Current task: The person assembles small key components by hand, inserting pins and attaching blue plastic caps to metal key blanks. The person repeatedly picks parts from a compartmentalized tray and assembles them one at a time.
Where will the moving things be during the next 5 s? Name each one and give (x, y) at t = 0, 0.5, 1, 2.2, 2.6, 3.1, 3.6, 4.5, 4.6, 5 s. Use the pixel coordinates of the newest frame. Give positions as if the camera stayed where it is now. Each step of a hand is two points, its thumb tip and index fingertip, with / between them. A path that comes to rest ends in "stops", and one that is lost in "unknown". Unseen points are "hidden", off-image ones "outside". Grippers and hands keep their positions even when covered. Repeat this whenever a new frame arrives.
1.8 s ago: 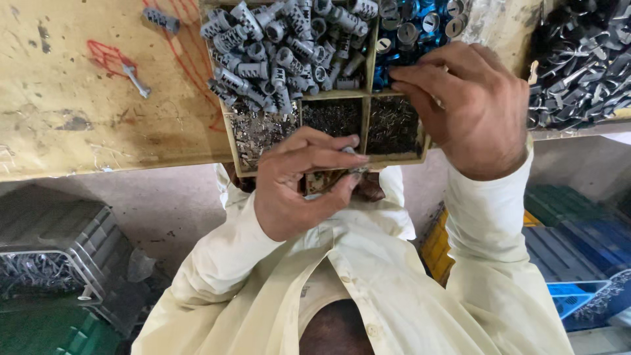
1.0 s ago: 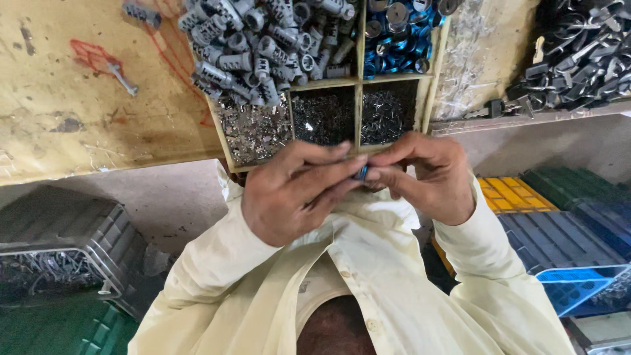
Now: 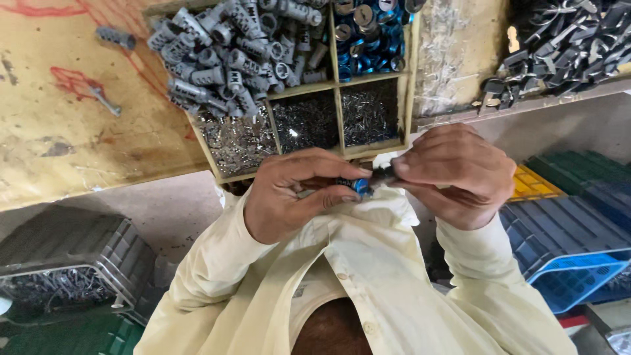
grey lock cylinder: (346, 183) (321, 204) (454, 34) stops
blue lock cap: (361, 185) (335, 204) (450, 50) stops
pair of black-headed keys: (385, 176) (354, 197) (449, 64) stops
tiny metal shutter plate: hidden hidden hidden (253, 234) (333, 166) (325, 163) (321, 161) (334, 159) (321, 180) (269, 177)
left hand: (349, 193)/(359, 172) (330, 223)/(335, 202) (246, 161)/(239, 154) (253, 230)/(265, 220) (320, 173)/(325, 159) (315, 173)/(317, 155) (314, 174)/(314, 159) (329, 167)/(339, 158) (314, 186)/(320, 175) (263, 190)/(266, 177)
right hand: (400, 186)/(414, 170) (344, 223)/(341, 216) (406, 98)/(410, 90) (331, 162)/(337, 152) (354, 162)/(352, 161) (338, 167)/(347, 155) (369, 124)/(372, 118) (337, 165)/(355, 165) (324, 187)/(346, 176) (279, 69)/(277, 53)

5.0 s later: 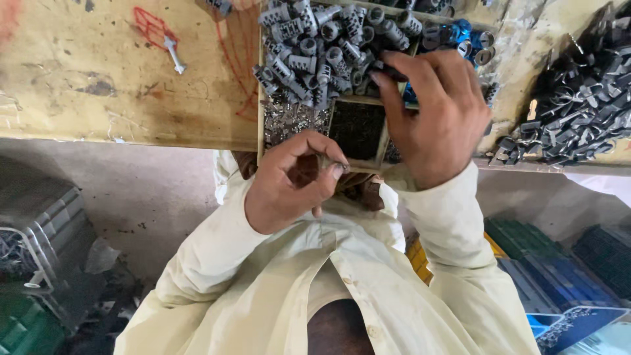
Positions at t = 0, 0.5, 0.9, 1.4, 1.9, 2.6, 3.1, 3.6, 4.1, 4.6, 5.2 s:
grey lock cylinder: (492, 93) (492, 93) (492, 93) (492, 93) (492, 93) (492, 93) (492, 93) (492, 93) (492, 93) (457, 116) (411, 147)
blue lock cap: (494, 105) (494, 105) (494, 105) (494, 105) (494, 105) (494, 105) (494, 105) (494, 105) (494, 105) (462, 125) (419, 153)
pair of black-headed keys: (491, 120) (491, 120) (491, 120) (491, 120) (491, 120) (491, 120) (491, 120) (491, 120) (491, 120) (542, 140) (425, 175)
grey lock cylinder: (386, 69) (391, 183) (383, 180) (374, 177) (374, 169) (381, 163) (404, 157) (402, 166) (407, 211) (404, 183) (399, 191)
blue lock cap: hidden hidden hidden hidden hidden hidden (429, 147) (403, 169) (423, 216) (416, 188) (412, 193)
tiny metal shutter plate: (344, 168) (383, 181) (377, 176) (364, 173) hidden hidden hidden hidden hidden hidden hidden
left hand: (336, 177)/(339, 167) (371, 188)/(374, 176) (369, 186)/(366, 174) (357, 186)/(354, 174) (367, 172)/(362, 158) (370, 181)/(382, 163) (395, 176)/(410, 136) (391, 180)/(404, 156) (408, 227)/(423, 204) (405, 197)/(421, 179) (399, 201)/(412, 187)
right hand: (385, 77)/(398, 63) (395, 182)/(405, 181) (387, 179)/(396, 166) (383, 169)/(390, 166) (382, 170)/(393, 161) (456, 72)/(462, 64) (434, 148)/(444, 138) (410, 175)/(411, 163) (436, 218)/(436, 204) (551, 158)/(585, 145) (431, 197)/(473, 185)

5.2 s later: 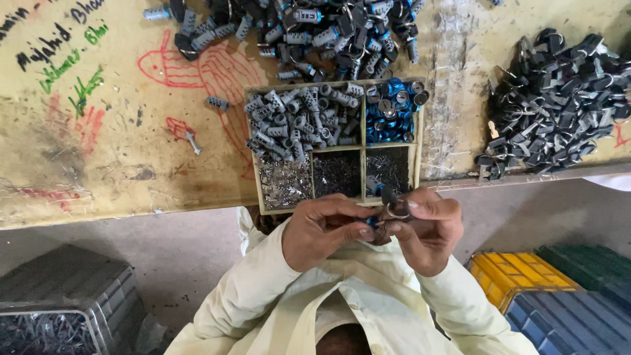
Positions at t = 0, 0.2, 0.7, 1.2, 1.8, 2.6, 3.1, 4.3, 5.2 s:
grey lock cylinder: (376, 186) (371, 195) (345, 196) hidden hidden hidden hidden hidden hidden
blue lock cap: (381, 189) (377, 201) (345, 206) hidden hidden hidden hidden hidden hidden
pair of black-headed keys: (392, 207) (386, 216) (344, 223) hidden hidden hidden hidden hidden hidden
tiny metal shutter plate: hidden hidden hidden hidden hidden (330, 200) (344, 211) (348, 225) (378, 206)
left hand: (361, 230)/(371, 217) (357, 234)/(368, 221) (328, 226)/(326, 217) (297, 206)/(289, 196) (287, 215)/(285, 198) (321, 211)/(320, 199) (333, 214)/(339, 207) (340, 229)/(345, 218) (367, 207)/(375, 203)
right hand: (390, 223)/(414, 206) (380, 231)/(405, 220) (347, 246)/(355, 232) (348, 179)/(348, 166) (334, 197)/(334, 187) (347, 198)/(349, 185) (353, 216)/(356, 206) (377, 188)/(381, 184) (386, 214)/(396, 209)

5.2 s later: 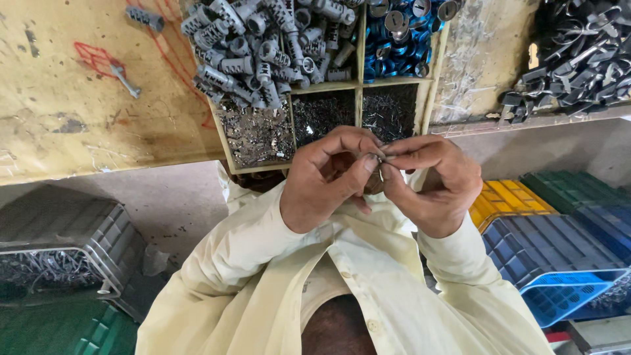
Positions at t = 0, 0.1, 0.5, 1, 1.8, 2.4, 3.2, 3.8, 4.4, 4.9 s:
grey lock cylinder: hidden hidden hidden (316, 69) (302, 113) (347, 179) (323, 170) (317, 177) (343, 180) (337, 168)
blue lock cap: hidden hidden hidden hidden hidden hidden hidden hidden (365, 166) (347, 169)
tiny metal shutter plate: (379, 158) (378, 159) (336, 178) (297, 174) (281, 181) (333, 185) hidden hidden hidden hidden
left hand: (366, 162)/(375, 154) (366, 164)/(374, 156) (331, 187)/(334, 177) (289, 183)/(286, 166) (275, 185)/(264, 170) (322, 194)/(318, 180) (323, 176)/(304, 165) (315, 186)/(325, 164) (337, 188)/(353, 167) (332, 178)/(337, 150)
right hand: (388, 167)/(402, 162) (386, 164)/(400, 160) (347, 185)/(349, 179) (337, 85)/(340, 67) (317, 135)/(302, 124) (351, 184)/(358, 166) (343, 170)/(334, 159) (342, 174)/(349, 171) (358, 175)/(371, 173) (363, 172)/(356, 160)

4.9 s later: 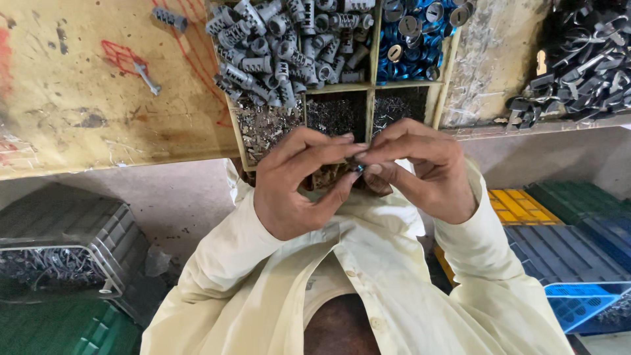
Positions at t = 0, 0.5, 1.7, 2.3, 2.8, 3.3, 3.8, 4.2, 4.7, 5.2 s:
grey lock cylinder: (354, 165) (371, 193) (349, 180) (482, 68) (467, 42) stops
blue lock cap: (360, 169) (381, 197) (362, 180) (416, 118) (472, 54) stops
pair of black-headed keys: hidden hidden (398, 183) (517, 111) (491, 78) stops
tiny metal shutter plate: hidden hidden hidden hidden hidden (277, 147) (293, 163) (350, 160) (354, 163) (350, 165)
left hand: (347, 175)/(354, 147) (375, 215)/(385, 186) (357, 193)/(367, 171) (307, 173)/(300, 146) (277, 153)/(272, 141) (277, 160)/(264, 144) (283, 171)/(282, 158) (331, 166)/(336, 152) (339, 169)/(344, 157) (336, 177)/(342, 159)
right hand: (377, 171)/(371, 159) (411, 166)/(417, 150) (401, 189)/(424, 181) (492, 91)/(506, 92) (340, 139)/(337, 130) (349, 150)/(337, 142) (345, 152)/(346, 142) (366, 167)/(372, 157) (377, 163)/(370, 161) (360, 169)/(367, 163)

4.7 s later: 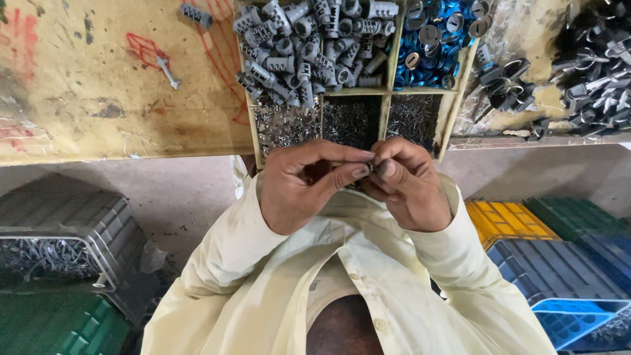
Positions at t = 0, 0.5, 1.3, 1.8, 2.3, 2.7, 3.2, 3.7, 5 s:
tiny metal shutter plate: (371, 165) (367, 167) (370, 165) (374, 159) (368, 159) (377, 166) (416, 156) (417, 158) (376, 166)
left hand: (356, 170)/(361, 159) (354, 178)/(362, 160) (356, 177)/(361, 162) (359, 170)/(366, 151) (358, 170)/(362, 154) (367, 176)/(369, 162) (406, 166)/(410, 150) (402, 160)/(414, 153) (371, 177)/(368, 163)
right hand: (393, 166)/(385, 164) (375, 171)/(382, 166) (384, 165)/(375, 163) (392, 157)/(372, 155) (405, 136)/(412, 135) (420, 140)/(425, 136) (438, 148)/(445, 143) (424, 169)/(436, 166) (383, 171)/(402, 166)

